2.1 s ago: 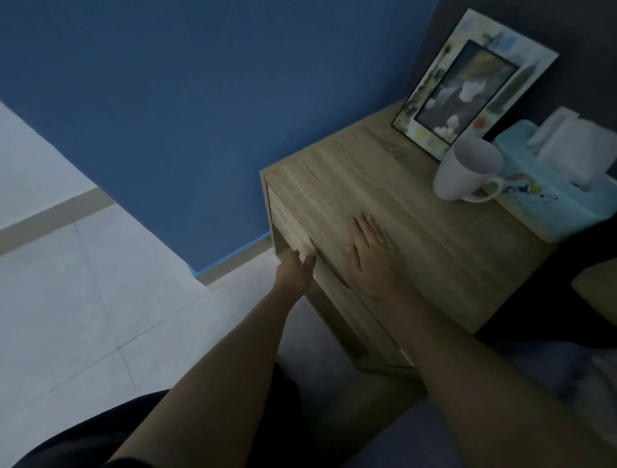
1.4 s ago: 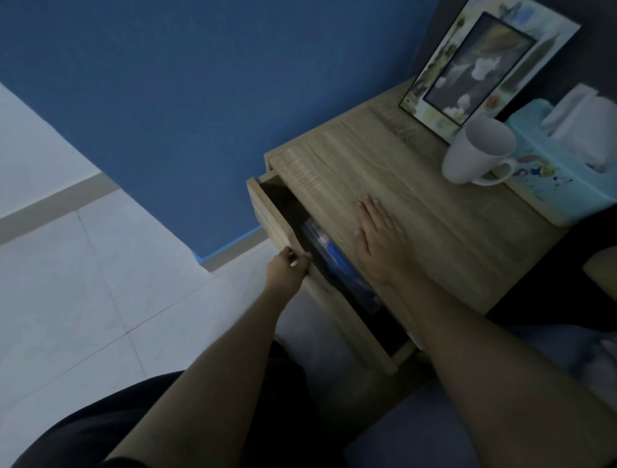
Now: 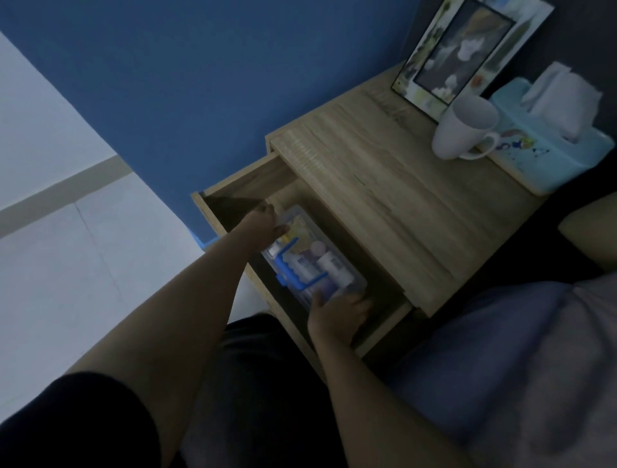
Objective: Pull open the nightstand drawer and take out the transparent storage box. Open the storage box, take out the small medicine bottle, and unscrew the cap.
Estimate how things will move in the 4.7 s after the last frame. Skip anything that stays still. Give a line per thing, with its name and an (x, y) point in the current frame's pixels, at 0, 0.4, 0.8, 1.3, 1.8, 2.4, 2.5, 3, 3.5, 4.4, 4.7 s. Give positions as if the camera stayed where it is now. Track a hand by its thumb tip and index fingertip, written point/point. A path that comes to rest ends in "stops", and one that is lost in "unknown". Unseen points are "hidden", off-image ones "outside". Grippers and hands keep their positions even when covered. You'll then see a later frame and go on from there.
transparent storage box with blue handle: (310, 262) (302, 251) (293, 238) (313, 149) (367, 130) (367, 130) (369, 128) stops

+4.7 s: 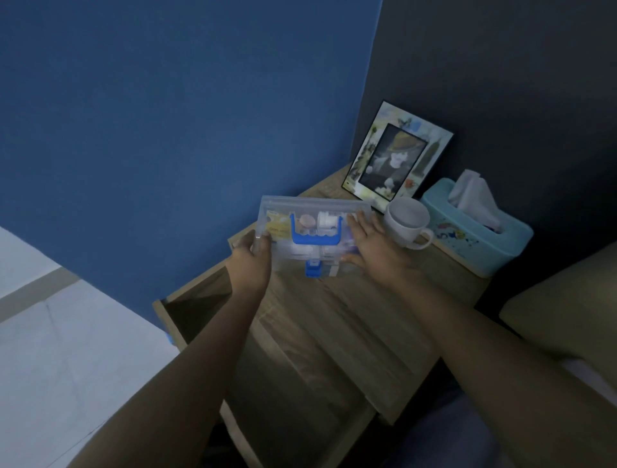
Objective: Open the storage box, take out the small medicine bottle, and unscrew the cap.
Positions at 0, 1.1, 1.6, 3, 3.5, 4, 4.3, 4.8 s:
small clear medicine bottle: hidden hidden hidden (345, 252) (372, 266) stops
pink bottle cap: (308, 222) (308, 222) (308, 222) (343, 246) (366, 259) (369, 258) (367, 256) (369, 263)
left hand: (262, 228)/(258, 234) (276, 165)/(273, 150) (300, 210)/(301, 207) (342, 261)/(347, 240) (360, 269)/(370, 248) (366, 264)/(377, 252) (366, 258)/(374, 252) (372, 261)/(375, 256)
right hand: (338, 254)/(350, 211) (347, 239)/(369, 220) (347, 239)/(369, 220) (350, 273)/(364, 233) (368, 278)/(374, 242) (367, 275)/(375, 247) (366, 273)/(375, 246) (369, 278)/(380, 250)

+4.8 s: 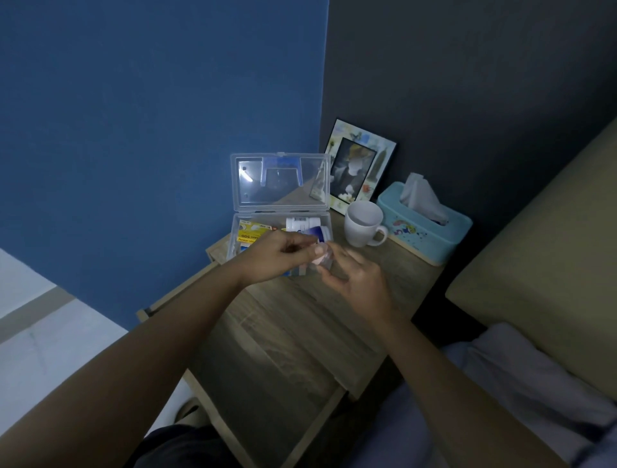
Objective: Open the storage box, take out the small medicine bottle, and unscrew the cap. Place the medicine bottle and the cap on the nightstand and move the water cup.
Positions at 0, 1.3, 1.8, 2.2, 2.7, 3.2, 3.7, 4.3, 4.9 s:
small clear medicine bottle: (324, 260) (324, 264) (326, 261) (324, 262) (343, 300) (346, 315) stops
pink bottle cap: (320, 254) (319, 259) (322, 255) (318, 255) (310, 291) (324, 308) stops
left hand: (320, 251)/(326, 247) (327, 250)/(314, 260) (325, 255)/(327, 250) (323, 242)/(308, 253) (311, 294)/(315, 289) (329, 317)/(321, 285) (325, 316)/(320, 287) (306, 308)/(304, 284) (308, 320)/(305, 289)
right hand: (322, 267)/(329, 243) (319, 269)/(327, 250) (320, 268)/(329, 248) (318, 270)/(328, 252) (333, 317)/(347, 294) (339, 326)/(344, 307) (340, 326)/(345, 306) (370, 286)/(378, 275) (380, 231)/(381, 232)

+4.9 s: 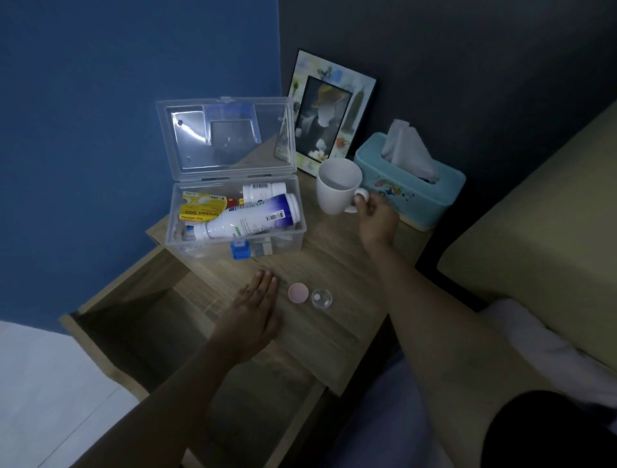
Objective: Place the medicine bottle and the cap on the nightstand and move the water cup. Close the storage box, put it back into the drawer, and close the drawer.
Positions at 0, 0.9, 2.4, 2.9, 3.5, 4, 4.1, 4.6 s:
white mug: (338, 186) (351, 241) (267, 242) stops
left hand: (279, 308)/(273, 272) (279, 311)/(273, 272) (176, 206)/(161, 203) (151, 200)/(184, 205) (149, 201)/(194, 208) (155, 208)/(184, 218) (153, 206)/(180, 219) (233, 263)/(241, 257)
right hand: (359, 196)/(360, 196) (374, 250)/(372, 247) (283, 120)/(299, 120) (290, 85)/(276, 111) (269, 207)/(279, 176) (264, 221)/(274, 180) stops

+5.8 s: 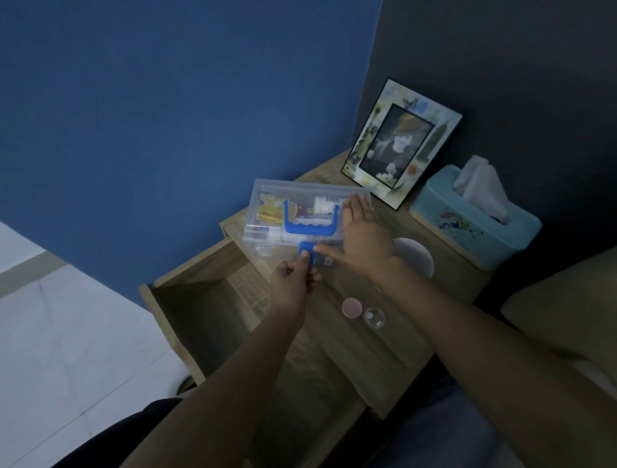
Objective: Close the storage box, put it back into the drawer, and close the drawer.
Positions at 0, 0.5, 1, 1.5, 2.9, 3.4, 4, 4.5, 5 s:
wooden nightstand drawer: (253, 349) (253, 349) (253, 349) (253, 349) (253, 349) (253, 349) (253, 349) (245, 366) (269, 341)
transparent storage box with blue handle: (308, 222) (307, 221) (308, 221) (309, 223) (245, 326) (241, 325) (236, 328) stops
left hand: (305, 253)/(308, 261) (305, 261)/(307, 262) (293, 262)/(295, 258) (260, 201)/(253, 212) (203, 276)/(206, 271) unknown
right hand: (314, 245)/(347, 197) (315, 245)/(347, 198) (316, 245)/(347, 200) (341, 201)/(377, 198) (255, 358)/(297, 347) (249, 355)/(281, 351) (243, 362)/(278, 357) (252, 305)/(281, 267) (251, 305)/(281, 268)

